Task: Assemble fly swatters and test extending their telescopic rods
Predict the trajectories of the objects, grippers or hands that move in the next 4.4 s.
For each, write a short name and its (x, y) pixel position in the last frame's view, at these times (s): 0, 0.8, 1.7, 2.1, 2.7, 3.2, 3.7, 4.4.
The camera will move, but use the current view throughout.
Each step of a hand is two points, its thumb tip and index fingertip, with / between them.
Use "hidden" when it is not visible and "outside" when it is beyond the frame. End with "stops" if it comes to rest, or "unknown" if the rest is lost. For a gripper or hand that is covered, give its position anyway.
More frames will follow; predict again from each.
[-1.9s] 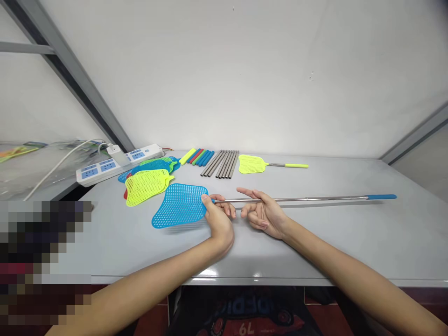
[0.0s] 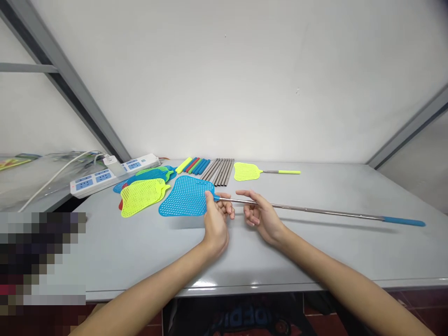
blue telescopic fly swatter: (249, 203) (255, 197) (252, 209) (252, 210) (252, 211) (254, 211) (258, 212) (255, 204)
left hand: (209, 192)/(229, 197) (213, 190)/(226, 199) (219, 200)/(232, 213) (218, 200)/(233, 214) (224, 202)/(237, 214) (231, 201)/(245, 215) (239, 203)/(254, 218) (226, 199)/(244, 212)
right hand: (253, 193)/(239, 193) (286, 184)/(281, 195) (286, 200)/(280, 210) (285, 200)/(279, 210) (283, 201)/(277, 212) (280, 201)/(275, 213) (280, 202)/(274, 214) (269, 191)/(262, 202)

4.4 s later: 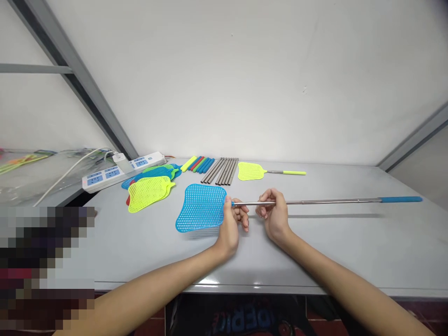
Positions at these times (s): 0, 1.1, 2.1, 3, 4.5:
blue telescopic fly swatter: (258, 203) (251, 195) (258, 202) (258, 207) (257, 212)
left hand: (229, 198)/(247, 211) (241, 200)/(245, 187) (244, 212)/(239, 219) (241, 217)/(233, 226) (242, 216)/(235, 228)
right hand: (273, 190)/(265, 201) (262, 190)/(262, 199) (272, 185)/(270, 188) (287, 183)/(291, 195) (282, 190)/(284, 205)

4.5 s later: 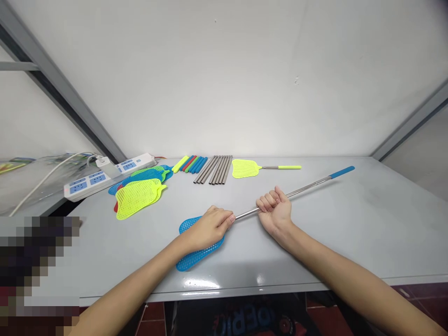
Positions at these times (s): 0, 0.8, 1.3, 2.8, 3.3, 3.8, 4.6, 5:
left hand: (236, 218)/(228, 231) (227, 207)/(228, 219) (231, 219)/(227, 226) (234, 217)/(238, 219) (232, 217)/(227, 228) (227, 215)/(222, 226) (225, 214)/(220, 226) (224, 213)/(219, 227)
right hand: (276, 188)/(279, 204) (270, 186)/(273, 199) (277, 184)/(280, 194) (276, 177)/(276, 187) (292, 172)/(296, 181) (291, 177)/(295, 189) (289, 177)/(292, 191) (289, 177)/(292, 192)

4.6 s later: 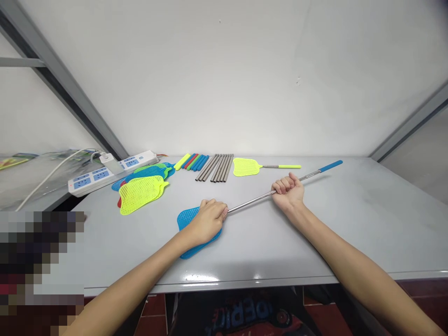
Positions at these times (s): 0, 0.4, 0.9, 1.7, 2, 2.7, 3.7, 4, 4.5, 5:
left hand: (228, 210)/(223, 221) (227, 209)/(222, 222) (225, 210)/(220, 222) (225, 213)/(235, 213) (232, 211)/(231, 217) (230, 212)/(226, 221) (227, 210)/(223, 221) (228, 211)/(224, 222) (233, 210)/(229, 218) (229, 206)/(225, 216)
right hand: (290, 175)/(293, 188) (290, 174)/(293, 189) (288, 175)/(291, 190) (291, 164)/(293, 171) (295, 172)/(301, 179) (294, 176)/(298, 187) (287, 179)/(291, 191) (285, 181)/(289, 193) (283, 176)/(288, 187) (281, 176)/(285, 185)

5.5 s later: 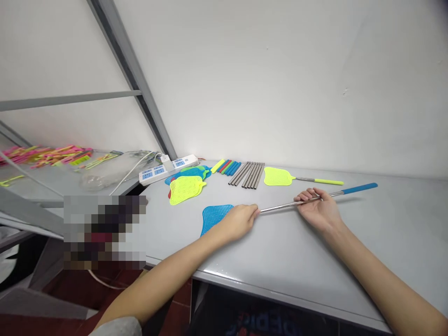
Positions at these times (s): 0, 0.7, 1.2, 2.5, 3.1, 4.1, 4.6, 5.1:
blue telescopic fly swatter: (274, 208) (277, 210) (278, 209) (283, 216) (283, 210) stops
left hand: (260, 212)/(255, 220) (261, 211)/(256, 219) (263, 212)/(256, 219) (270, 215)/(262, 226) (270, 213)/(262, 222) (268, 217)/(257, 224) (271, 219)/(260, 228) (266, 217)/(256, 223)
right hand: (313, 190)/(318, 195) (314, 201)/(319, 199) (324, 198)/(327, 204) (322, 203)/(323, 217) (317, 197)/(320, 205) (327, 193)/(334, 201) stops

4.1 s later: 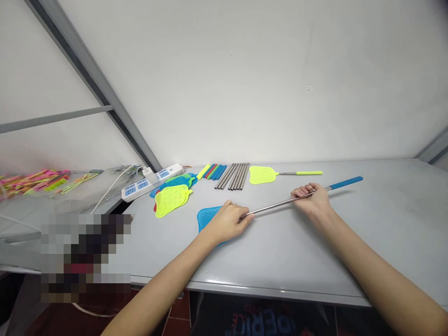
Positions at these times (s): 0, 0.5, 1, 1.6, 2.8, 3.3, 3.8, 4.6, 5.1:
left hand: (254, 217)/(245, 226) (256, 219)/(248, 229) (252, 217)/(243, 224) (248, 218)/(242, 225) (244, 215)/(236, 225) (247, 216)/(242, 226) stops
right hand: (307, 185)/(314, 192) (306, 187)/(314, 192) (308, 187)/(316, 192) (307, 187)/(314, 193) (301, 192)/(306, 205) (298, 194)/(303, 206) (298, 193)/(302, 202) (294, 194)/(301, 202) (294, 187)/(298, 191)

